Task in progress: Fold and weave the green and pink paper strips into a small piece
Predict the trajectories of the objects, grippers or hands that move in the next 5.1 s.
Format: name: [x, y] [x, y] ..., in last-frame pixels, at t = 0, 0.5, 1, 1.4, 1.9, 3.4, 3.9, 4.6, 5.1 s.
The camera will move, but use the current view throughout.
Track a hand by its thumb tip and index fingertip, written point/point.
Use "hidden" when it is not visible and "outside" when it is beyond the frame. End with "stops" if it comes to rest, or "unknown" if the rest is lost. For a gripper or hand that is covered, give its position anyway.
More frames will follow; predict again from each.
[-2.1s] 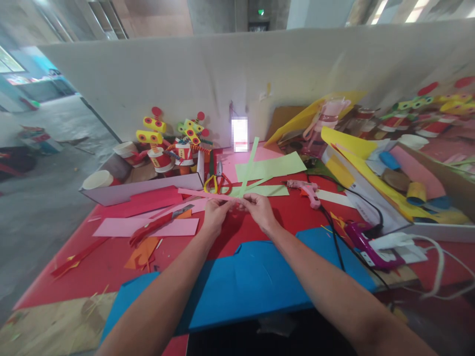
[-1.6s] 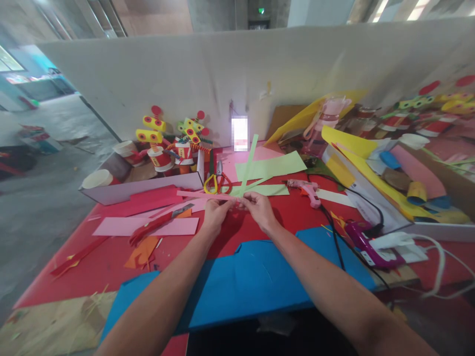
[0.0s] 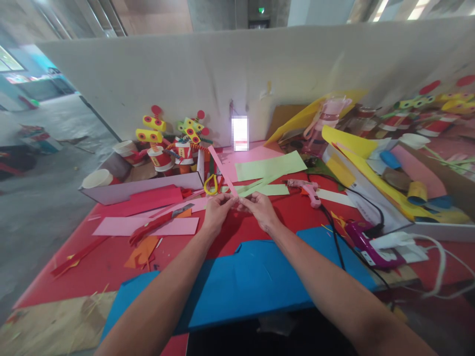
left hand: [239, 198]/[237, 201] [238, 197]/[237, 202] [240, 201]/[238, 203] [239, 200]/[239, 198] [237, 200]/[233, 202] [244, 191]/[241, 193] [242, 190]/[240, 194] [247, 194]/[244, 199] [247, 194]/[245, 195]
right hand: [238, 198]/[241, 201] [240, 197]/[242, 200] [238, 199]/[238, 198] [239, 198]/[240, 195] [236, 200]/[236, 201] [242, 192]/[241, 193] [242, 193]/[242, 193] [244, 194]/[245, 193] [246, 194]/[247, 193]

